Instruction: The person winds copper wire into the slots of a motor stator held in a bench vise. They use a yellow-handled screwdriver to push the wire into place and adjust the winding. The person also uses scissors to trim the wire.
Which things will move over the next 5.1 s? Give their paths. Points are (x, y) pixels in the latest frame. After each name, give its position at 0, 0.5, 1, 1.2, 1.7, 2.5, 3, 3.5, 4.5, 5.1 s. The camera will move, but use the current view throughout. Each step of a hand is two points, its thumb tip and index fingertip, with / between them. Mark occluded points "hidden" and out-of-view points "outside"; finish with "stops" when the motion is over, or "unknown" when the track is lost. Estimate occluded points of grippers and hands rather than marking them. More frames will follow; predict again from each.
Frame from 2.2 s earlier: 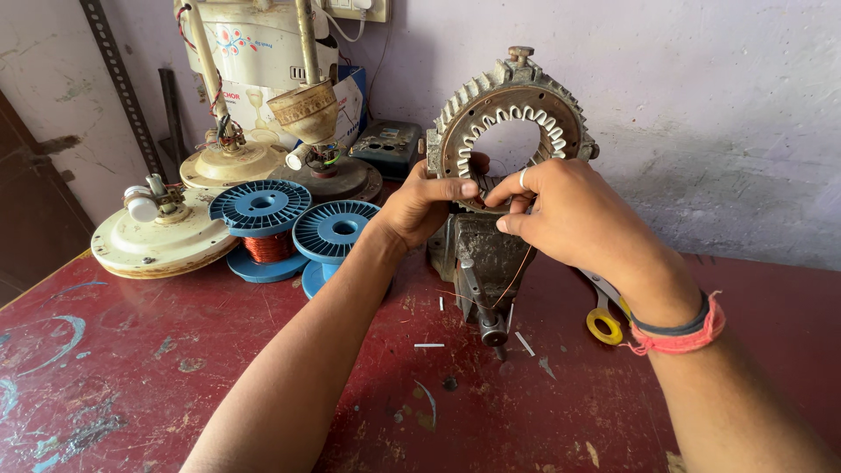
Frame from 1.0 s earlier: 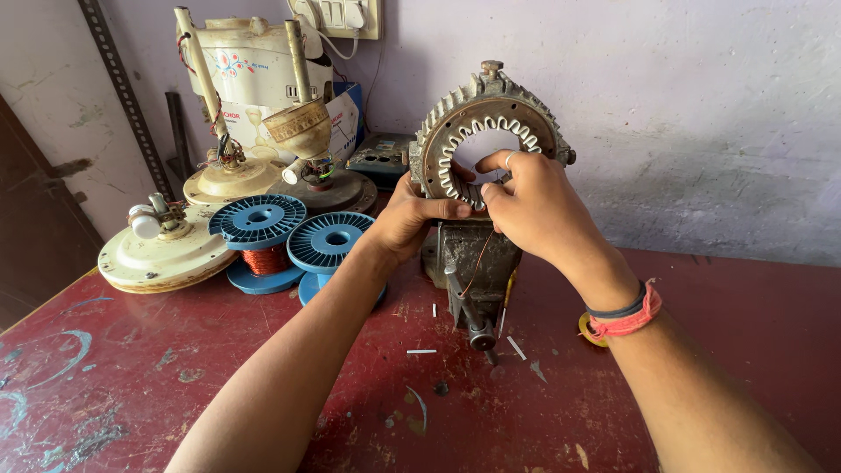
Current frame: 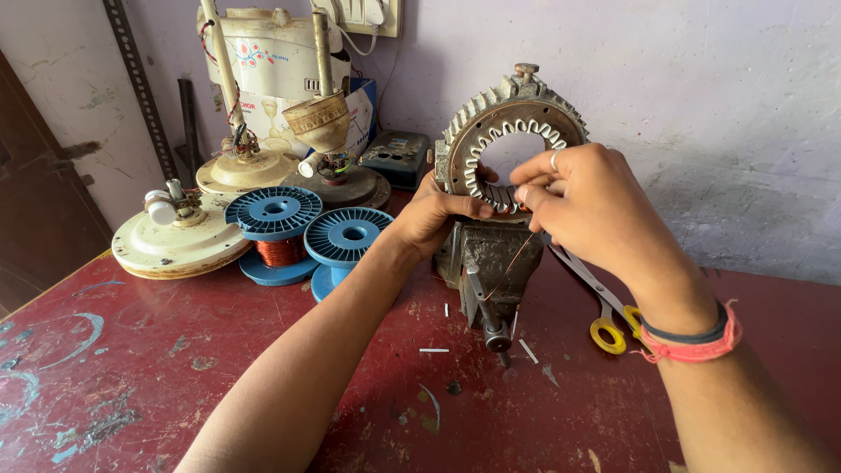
right hand: (523, 195)/(516, 183) (523, 200)/(503, 173) (506, 195)/(493, 182) (504, 200)/(497, 186) (501, 213)/(487, 178) (506, 194)/(507, 189) (522, 194)/(515, 186) (513, 199)/(506, 182) (522, 203)/(515, 185) (526, 213)/(522, 201)

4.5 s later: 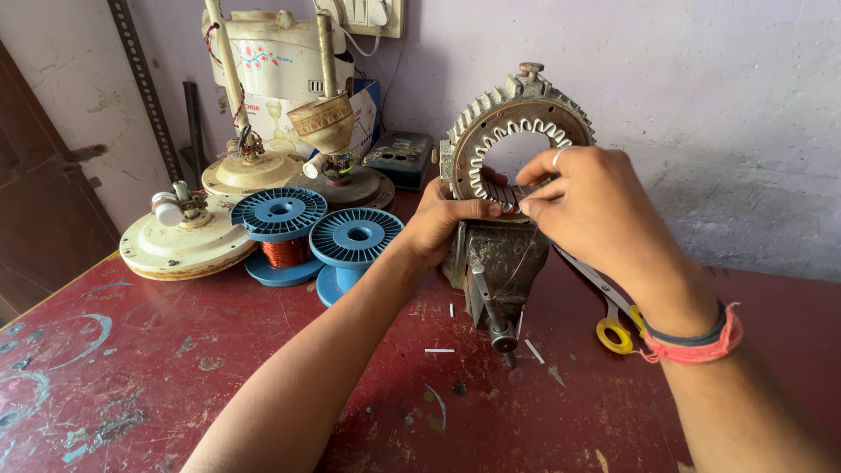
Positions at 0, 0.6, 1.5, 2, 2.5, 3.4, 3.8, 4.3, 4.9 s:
left hand: (495, 208)/(497, 186) (494, 206)/(495, 187) (491, 211)/(495, 174) (491, 208)/(497, 199) (488, 207)/(499, 201) (494, 211)/(498, 199) (496, 209)/(499, 172) (490, 196)/(476, 176) (494, 207)/(501, 189)
right hand: (527, 202)/(521, 184) (532, 211)/(528, 199) (532, 211)/(518, 181) (542, 218)/(531, 212) (531, 199)/(526, 187) (468, 371)/(476, 372) outside/(447, 460) (456, 462)/(446, 438) (571, 268)/(600, 250)

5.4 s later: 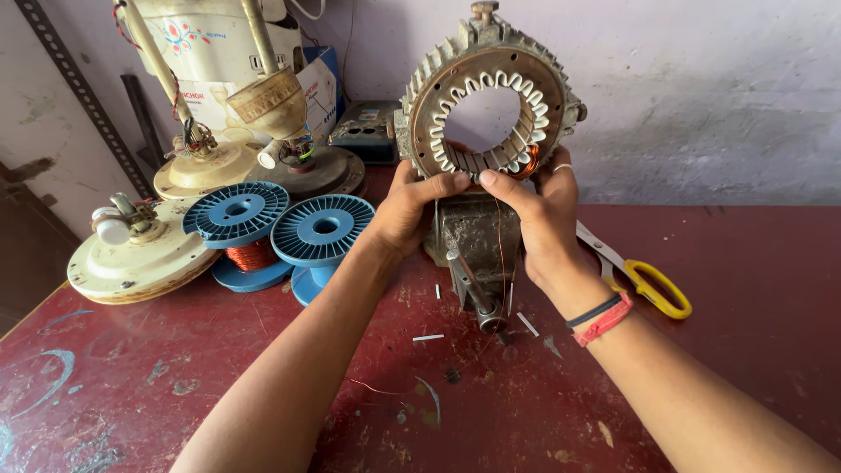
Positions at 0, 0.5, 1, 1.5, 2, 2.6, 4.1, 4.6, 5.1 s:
yellow-handled screwdriver: (521, 264) (521, 264) (521, 264) (521, 264) (521, 264) (521, 270) (598, 99) (573, 148) (555, 326)
right hand: (488, 176)/(512, 139) (495, 188)/(495, 155) (496, 187)/(497, 147) (494, 188)/(495, 143) (606, 115)/(557, 130) (519, 244)/(521, 257) (505, 150)/(522, 138) (500, 167)/(515, 164) (502, 238)/(527, 233)

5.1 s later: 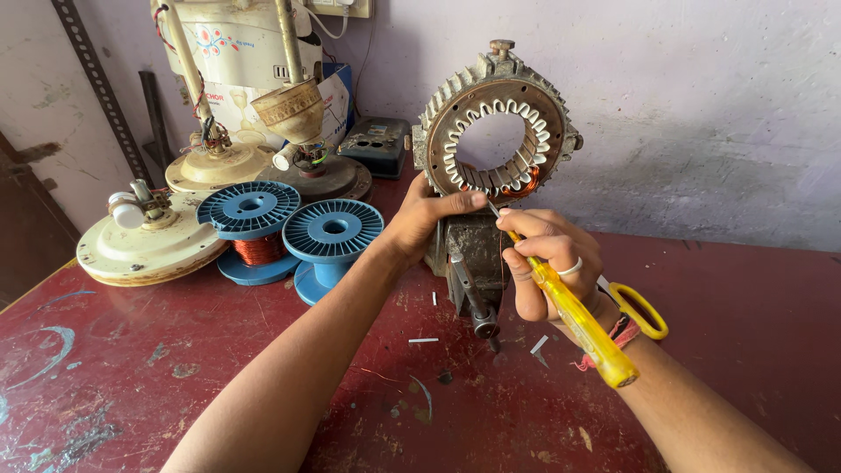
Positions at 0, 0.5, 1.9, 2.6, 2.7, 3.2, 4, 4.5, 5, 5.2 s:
yellow-handled screwdriver: (562, 300) (597, 286) (593, 273) (559, 288) (553, 291) (574, 281) (643, 186) (624, 204) (605, 202) (604, 208)
right hand: (506, 243)/(528, 240) (527, 232)/(548, 227) (522, 227)/(521, 211) (479, 216)/(481, 212) (476, 215)/(477, 212) (498, 201)/(497, 212) (531, 167)/(526, 185) (506, 186)/(510, 200) (498, 183)/(506, 202) (499, 182)/(505, 198)

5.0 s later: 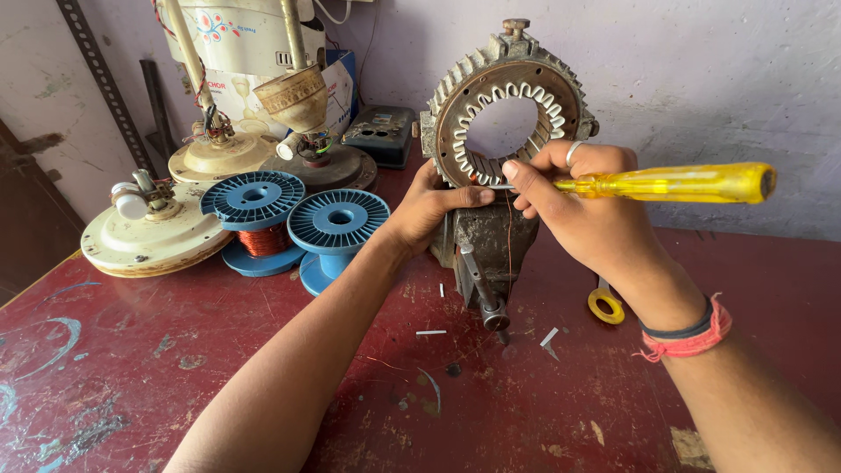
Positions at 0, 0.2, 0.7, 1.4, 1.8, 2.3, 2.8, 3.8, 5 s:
yellow-handled screwdriver: (637, 185) (637, 192) (615, 238) (648, 204) (644, 205) (571, 298) (685, 115) (632, 110) (712, 105)
left hand: (486, 197)/(484, 168) (487, 198)/(484, 168) (482, 190)/(481, 164) (478, 187)/(482, 169) (476, 186)/(483, 177) (471, 182)/(474, 172) (472, 187)/(476, 174) stops
right hand: (511, 170)/(519, 190) (512, 168)/(518, 185) (507, 182)/(524, 206) (531, 172)/(541, 193) (516, 175)/(515, 181) (490, 207)/(498, 213) (544, 171)/(542, 161) (512, 163)/(525, 160) (576, 96)/(580, 99)

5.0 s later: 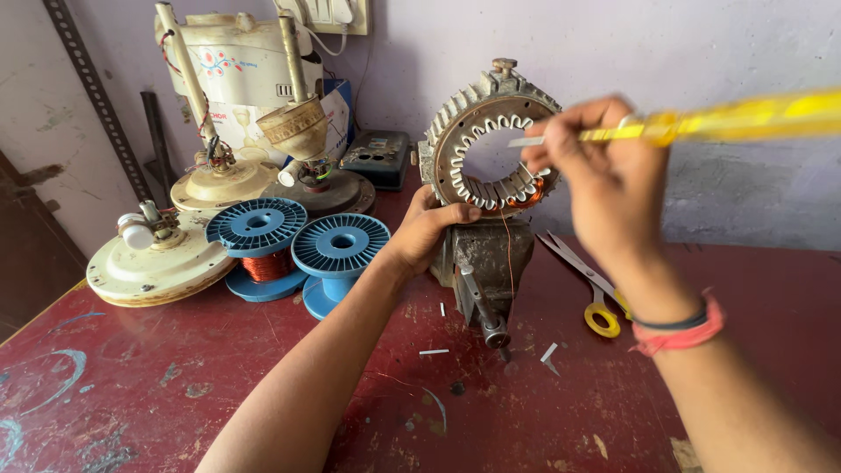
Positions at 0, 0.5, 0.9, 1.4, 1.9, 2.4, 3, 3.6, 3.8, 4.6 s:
yellow-handled screwdriver: (683, 126) (622, 100) (601, 111) (548, 289) (642, 121) (599, 135) (590, 294) (634, 166) (619, 174) (594, 300)
left hand: (473, 211)/(476, 191) (452, 195)/(470, 178) (458, 194)/(474, 185) (461, 193)/(472, 183) (473, 201)/(472, 179) stops
right hand: (558, 122)/(563, 124) (518, 150)/(513, 161) (494, 165)/(492, 174) (471, 217)/(479, 220) (519, 175)/(526, 179) (492, 190)/(514, 184) (497, 229)/(512, 234) (506, 196)/(523, 196) (501, 203)/(519, 199) (507, 232)/(525, 238)

